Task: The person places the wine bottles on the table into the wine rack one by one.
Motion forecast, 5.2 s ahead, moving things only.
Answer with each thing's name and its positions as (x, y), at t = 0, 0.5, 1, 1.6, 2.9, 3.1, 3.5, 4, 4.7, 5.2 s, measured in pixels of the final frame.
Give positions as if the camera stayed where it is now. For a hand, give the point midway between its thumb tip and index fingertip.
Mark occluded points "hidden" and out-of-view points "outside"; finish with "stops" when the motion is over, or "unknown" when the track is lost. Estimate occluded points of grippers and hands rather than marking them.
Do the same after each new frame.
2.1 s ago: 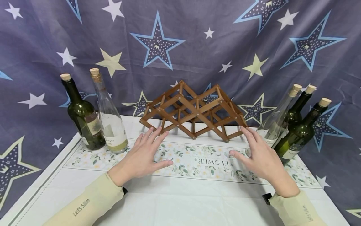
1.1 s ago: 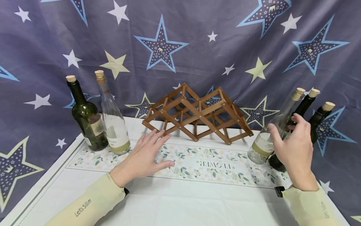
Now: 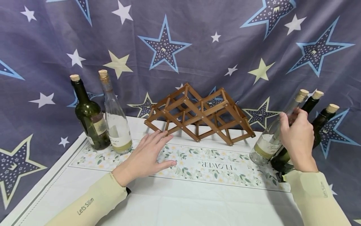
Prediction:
clear glass wine bottle with cork: (275, 132) (274, 132) (269, 134) (259, 134) (224, 143) (219, 145) (208, 147) (200, 148) (199, 150) (197, 150)
right hand: (284, 111) (281, 112) (278, 113) (272, 115) (246, 126) (241, 129) (231, 132) (223, 135) (221, 138) (217, 144)

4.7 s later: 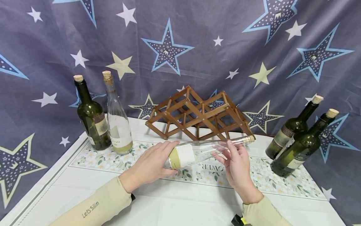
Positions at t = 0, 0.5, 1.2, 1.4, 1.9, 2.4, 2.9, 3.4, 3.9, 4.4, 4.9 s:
clear glass wine bottle with cork: (200, 151) (198, 152) (196, 149) (196, 150) (197, 155) (197, 160) (198, 159) (202, 159) (207, 159) (215, 157) (225, 157)
right hand: (222, 140) (218, 146) (217, 152) (218, 151) (216, 152) (211, 158) (212, 160) (216, 162) (222, 164) (231, 166) (240, 169)

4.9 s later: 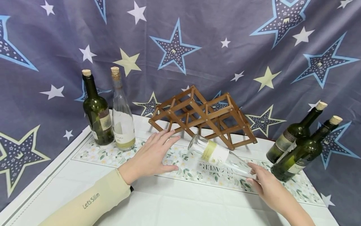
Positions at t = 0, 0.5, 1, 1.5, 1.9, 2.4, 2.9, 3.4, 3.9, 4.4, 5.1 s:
clear glass wine bottle with cork: (226, 158) (238, 159) (250, 159) (258, 161) (260, 160) (256, 158) (252, 157) (247, 153) (242, 146) (240, 142) (237, 138)
right hand: (241, 171) (253, 173) (264, 176) (272, 178) (272, 178) (268, 176) (259, 174) (250, 169) (242, 161) (239, 156) (235, 149)

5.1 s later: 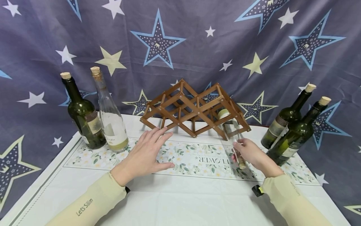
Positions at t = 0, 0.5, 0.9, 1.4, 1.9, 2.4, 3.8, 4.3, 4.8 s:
right hand: (229, 140) (228, 139) (228, 140) (230, 139) (239, 137) (257, 131) (306, 118) (303, 118) (303, 118)

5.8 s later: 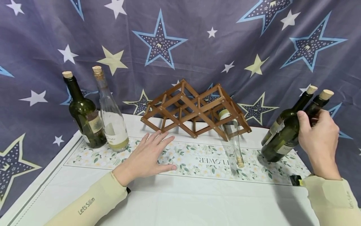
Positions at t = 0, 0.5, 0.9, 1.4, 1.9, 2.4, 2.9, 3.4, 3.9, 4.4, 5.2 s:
dark green wine bottle with cork: (292, 131) (290, 124) (287, 122) (280, 120) (265, 122) (246, 127) (229, 131) (221, 133) (215, 134) (209, 136) (206, 136)
right hand: (302, 112) (301, 107) (300, 105) (294, 105) (280, 110) (262, 116) (246, 121) (238, 123) (233, 126) (226, 129) (222, 129)

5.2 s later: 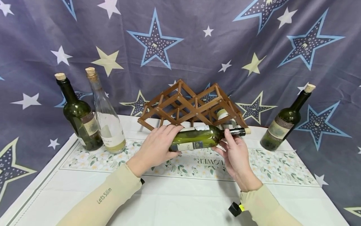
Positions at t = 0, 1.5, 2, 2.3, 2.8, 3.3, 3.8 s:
right hand: (219, 130) (214, 136) (214, 138) (212, 139) (213, 142) stops

